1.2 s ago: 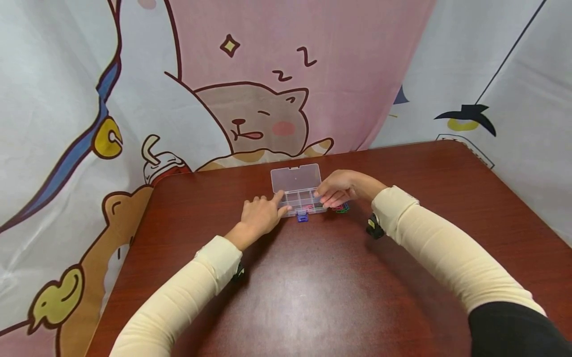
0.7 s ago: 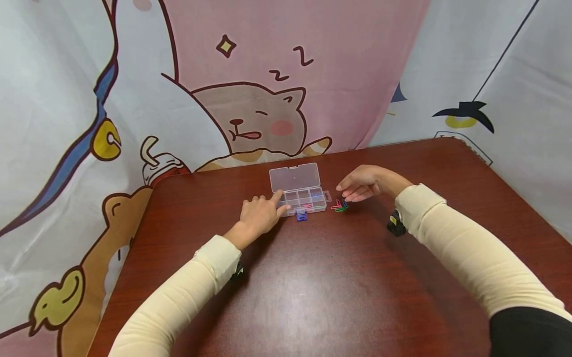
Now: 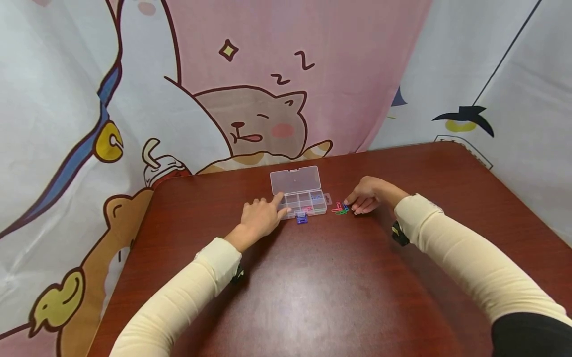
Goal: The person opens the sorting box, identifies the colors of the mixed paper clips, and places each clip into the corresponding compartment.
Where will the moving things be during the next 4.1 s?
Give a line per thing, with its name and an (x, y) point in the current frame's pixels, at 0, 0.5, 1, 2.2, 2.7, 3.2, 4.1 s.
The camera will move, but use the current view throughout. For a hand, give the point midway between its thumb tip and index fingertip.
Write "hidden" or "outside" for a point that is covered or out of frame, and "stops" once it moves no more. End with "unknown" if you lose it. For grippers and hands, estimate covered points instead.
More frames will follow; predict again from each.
blue paper clip: (345, 207) (346, 207) (346, 208) (318, 190) (316, 197) stops
right hand: (353, 204) (353, 206) (351, 206) (323, 186) (327, 188) (332, 189) (345, 205)

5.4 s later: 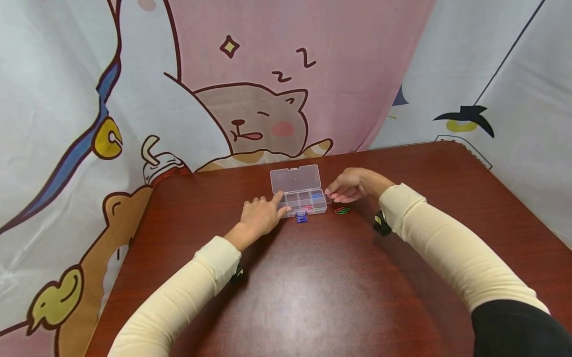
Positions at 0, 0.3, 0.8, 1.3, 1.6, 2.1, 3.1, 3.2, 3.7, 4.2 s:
pink paper clip: (329, 197) (319, 198) (309, 204) (307, 207) (307, 207) (307, 207) hidden hidden hidden hidden
green paper clip: (346, 209) (346, 209) (346, 209) (346, 209) (346, 209) (346, 209) (347, 209) (347, 209) (347, 211) (334, 202)
right hand: (333, 194) (324, 195) (315, 199) (319, 198) (323, 198) (339, 199) (354, 211) (354, 211) (354, 213) (340, 201)

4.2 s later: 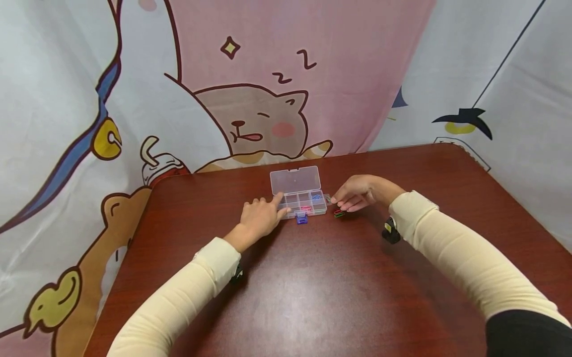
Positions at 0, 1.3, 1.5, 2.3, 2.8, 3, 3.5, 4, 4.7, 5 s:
green paper clip: (334, 203) (319, 207) stops
pink paper clip: (338, 211) (338, 211) (338, 211) (338, 211) (338, 211) (338, 211) (339, 211) (328, 201) (310, 206) (307, 209)
right hand: (340, 202) (334, 201) (337, 201) (348, 208) (348, 212) (349, 212) (346, 211) (333, 201) (316, 200) (319, 200)

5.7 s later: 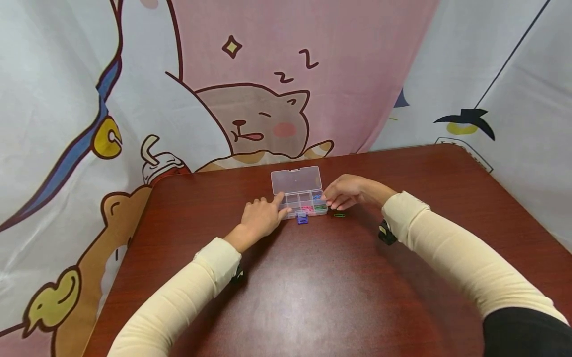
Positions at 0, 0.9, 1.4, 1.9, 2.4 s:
right hand: (329, 199) (348, 212) (346, 215) (347, 216) (342, 205)

